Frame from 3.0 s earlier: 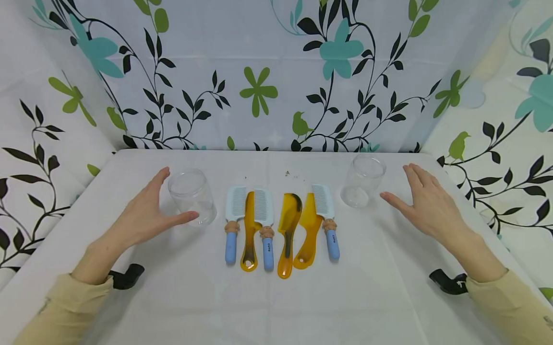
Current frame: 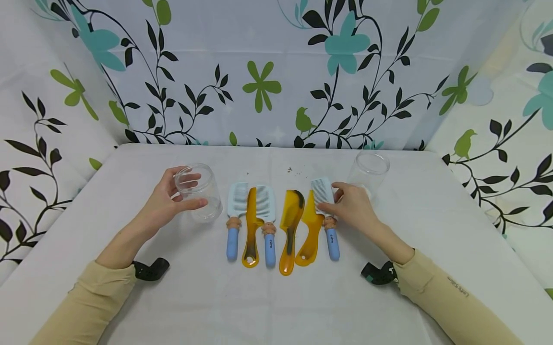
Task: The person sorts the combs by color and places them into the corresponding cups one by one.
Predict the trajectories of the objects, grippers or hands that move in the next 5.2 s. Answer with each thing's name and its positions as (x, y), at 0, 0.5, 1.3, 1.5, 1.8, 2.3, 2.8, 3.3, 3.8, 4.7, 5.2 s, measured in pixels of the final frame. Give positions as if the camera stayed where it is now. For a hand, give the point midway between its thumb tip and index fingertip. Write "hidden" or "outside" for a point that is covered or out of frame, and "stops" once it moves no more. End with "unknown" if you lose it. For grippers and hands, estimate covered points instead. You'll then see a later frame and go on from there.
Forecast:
light blue comb with blue handle: (328, 216) (328, 215) (325, 206) (323, 205) (319, 199) (304, 190) (289, 183) (273, 177) (262, 171) (246, 150) (240, 144)
right hand: (320, 196) (321, 196) (323, 186) (322, 184) (318, 179) (306, 169) (293, 163) (277, 157) (268, 153) (257, 137) (250, 133)

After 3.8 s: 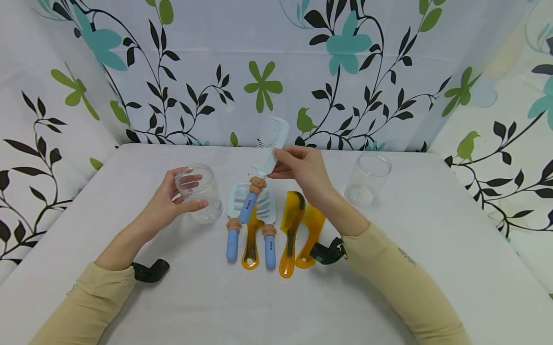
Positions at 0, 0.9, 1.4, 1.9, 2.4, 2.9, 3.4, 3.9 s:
light blue comb with blue handle: (262, 172) (246, 150) (240, 144) (217, 154) (197, 174) (198, 181) (200, 177) (204, 175)
right hand: (269, 153) (257, 137) (250, 133) (224, 145) (198, 162) (195, 167) (199, 164) (207, 165)

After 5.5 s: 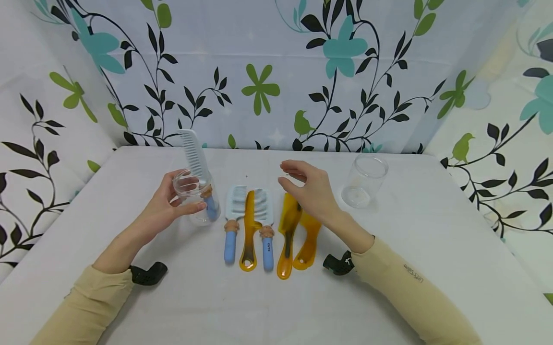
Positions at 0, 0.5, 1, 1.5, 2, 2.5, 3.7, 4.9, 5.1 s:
left hand: (191, 188) (191, 187) (191, 188) (191, 188) (190, 185) (179, 171) (301, 204) (320, 206) (322, 206)
right hand: (277, 173) (306, 169) (344, 156) (359, 156) (359, 163) (356, 166) stops

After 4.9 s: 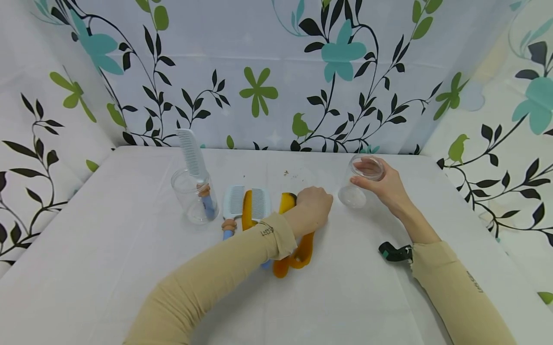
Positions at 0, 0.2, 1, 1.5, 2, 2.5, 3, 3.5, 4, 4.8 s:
yellow comb: (307, 240) (307, 240) (307, 240) (305, 239) (307, 235) (315, 220) (321, 209) (324, 198) (334, 183) (342, 158)
left hand: (317, 209) (319, 209) (322, 209) (321, 206) (324, 201) (319, 193) (320, 183) (324, 173) (326, 157) (324, 138)

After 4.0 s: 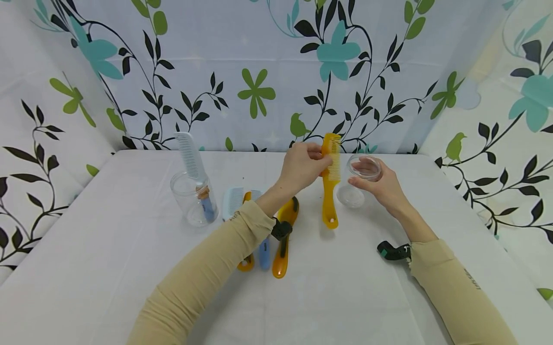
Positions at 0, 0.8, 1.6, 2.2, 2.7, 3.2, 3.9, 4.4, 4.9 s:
yellow comb: (330, 180) (337, 155) (337, 134) (348, 142) (353, 153) (359, 161) (357, 164) stops
left hand: (323, 156) (321, 138) (318, 126) (331, 137) (339, 144) (347, 151) (347, 159) (345, 163) (342, 171)

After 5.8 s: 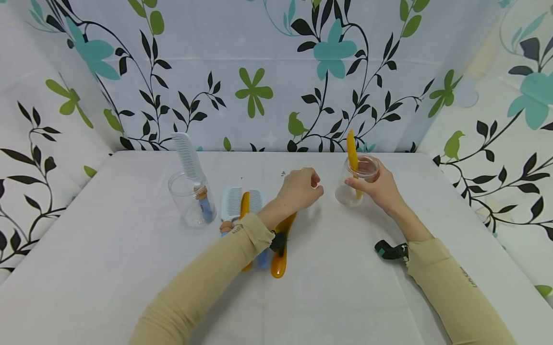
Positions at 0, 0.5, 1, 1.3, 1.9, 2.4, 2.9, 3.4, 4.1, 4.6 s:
left hand: (314, 185) (295, 196) (287, 207) (286, 210) stops

